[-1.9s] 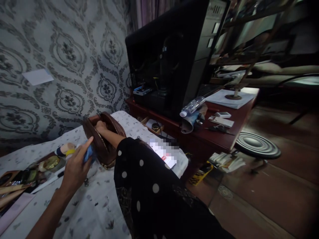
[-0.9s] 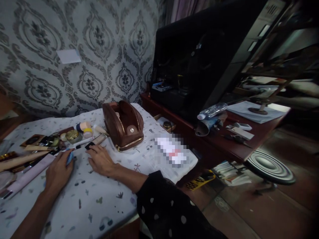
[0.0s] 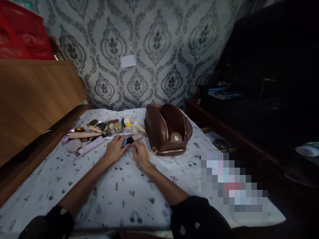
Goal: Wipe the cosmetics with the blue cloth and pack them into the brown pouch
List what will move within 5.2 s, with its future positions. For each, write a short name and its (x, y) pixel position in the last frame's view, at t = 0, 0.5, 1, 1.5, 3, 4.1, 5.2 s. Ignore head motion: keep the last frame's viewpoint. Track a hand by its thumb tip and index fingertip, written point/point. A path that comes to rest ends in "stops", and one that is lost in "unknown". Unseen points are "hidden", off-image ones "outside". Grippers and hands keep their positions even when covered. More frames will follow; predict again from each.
blue cloth: (124, 142) (120, 137) (132, 126) (136, 122) (127, 155) (123, 151) (118, 151)
cream tube with white cap: (140, 128) (140, 128) (140, 128) (140, 131) (124, 144) (128, 153) (125, 154)
left hand: (128, 144)/(126, 137) (122, 141)/(123, 135) (130, 132)/(134, 127) (134, 127)/(140, 125) (126, 149)/(127, 150) (122, 147)/(124, 146) (117, 148)/(118, 150)
right hand: (135, 148)/(129, 146) (137, 148)/(132, 147) (137, 148)/(132, 146) (137, 147)/(133, 143) (126, 151)/(126, 150) (125, 156)/(124, 151) (125, 161)/(128, 151)

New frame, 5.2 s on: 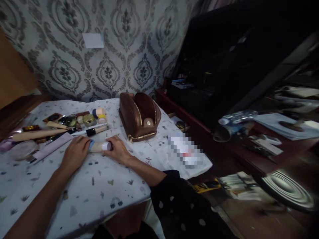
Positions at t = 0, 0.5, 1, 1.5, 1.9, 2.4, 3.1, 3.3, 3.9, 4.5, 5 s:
blue cloth: (91, 145) (100, 144) (93, 146) (82, 146) (77, 149) (97, 148) (89, 149) (84, 148) (85, 150) stops
cream tube with white cap: (100, 147) (104, 147) (100, 146) (94, 146) (93, 146) (103, 143) (101, 142) (101, 144) (100, 145) (103, 140) (103, 140)
left hand: (90, 142)/(92, 143) (97, 142)/(99, 138) (94, 142)/(92, 145) (82, 137)/(78, 147) (77, 133)/(74, 145) (102, 150)/(101, 139) (99, 144)/(92, 153) (92, 138)/(92, 142) unknown
right hand: (102, 153)/(104, 143) (100, 153)/(99, 141) (99, 151)/(97, 142) (101, 149)/(99, 140) (100, 145)/(103, 140) (102, 139)/(108, 140) (100, 144)/(99, 141) (99, 145)/(101, 143) (99, 149)/(100, 142) (105, 138)/(104, 140) (104, 138)/(103, 140)

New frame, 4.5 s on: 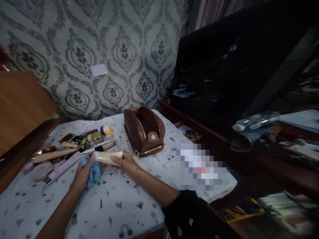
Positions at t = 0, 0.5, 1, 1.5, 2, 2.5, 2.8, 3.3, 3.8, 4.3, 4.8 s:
blue cloth: (93, 171) (92, 170) (90, 172) (93, 171) (93, 171) (93, 172) (92, 170) (91, 170) (95, 168) (93, 164) (88, 164)
cream tube with white cap: (109, 158) (109, 158) (107, 159) (109, 156) (107, 157) (109, 158) (107, 159) (107, 157) (108, 160) (106, 162) (104, 167)
left hand: (96, 154)/(97, 153) (95, 154)/(99, 155) (94, 153)/(95, 164) (101, 155)/(98, 151) unknown
right hand: (110, 157)/(110, 157) (110, 157)/(109, 158) (107, 162)/(107, 157) (110, 155)/(110, 154) (108, 158)/(110, 152) (113, 151)/(113, 156) (110, 156)/(114, 149) (107, 161)/(109, 155) (108, 162)/(109, 156) (106, 162)/(108, 163) (105, 161)/(108, 157)

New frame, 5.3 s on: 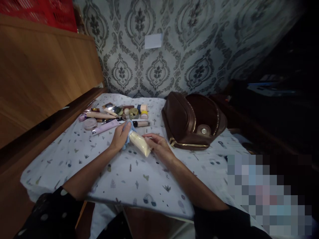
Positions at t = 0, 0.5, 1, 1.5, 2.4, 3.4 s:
blue cloth: (129, 133) (129, 135) (129, 134) (135, 135) (140, 143) (138, 130)
cream tube with white cap: (140, 143) (139, 142) (137, 137) (141, 136) (150, 139) (147, 134)
left hand: (130, 122)/(130, 131) (130, 123)/(129, 133) (126, 120)/(133, 130) (136, 125)/(141, 128) (143, 136)/(141, 141) (137, 132)/(138, 129)
right hand: (144, 137)/(142, 138) (137, 148)/(139, 140) (139, 144)/(140, 136) (139, 144)/(142, 136) (152, 131)/(153, 128) (153, 131)/(154, 130)

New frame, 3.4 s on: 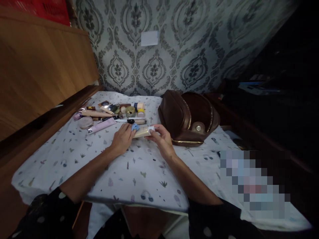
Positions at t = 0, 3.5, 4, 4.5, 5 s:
blue cloth: (135, 128) (123, 133) stops
cream tube with white cap: (144, 132) (220, 91) (223, 105) (199, 113) hidden
left hand: (135, 130)/(135, 127) (131, 124)/(127, 125) (131, 125)/(128, 125) (132, 125)/(128, 125) (134, 125)/(129, 125)
right hand: (150, 129)/(151, 128) (225, 102)/(229, 97) (229, 111)/(233, 107) (200, 116)/(199, 110) (187, 121)/(184, 114)

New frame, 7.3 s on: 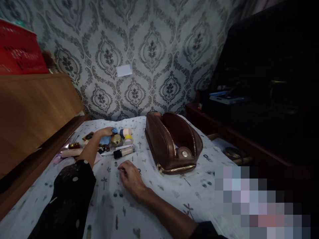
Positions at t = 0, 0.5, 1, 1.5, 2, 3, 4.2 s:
blue cloth: (111, 143) (112, 133) (95, 179) (96, 174) (118, 172) (96, 174) (107, 172)
dark red tube with white cap: hidden hidden (112, 160) (113, 175) (113, 176) (111, 178) (119, 174)
right hand: (122, 172)/(117, 171) (123, 173)/(117, 171) (122, 164)/(122, 158) (119, 177)/(121, 173) (119, 180)/(122, 177) (114, 184)/(118, 175) (125, 177)/(126, 166)

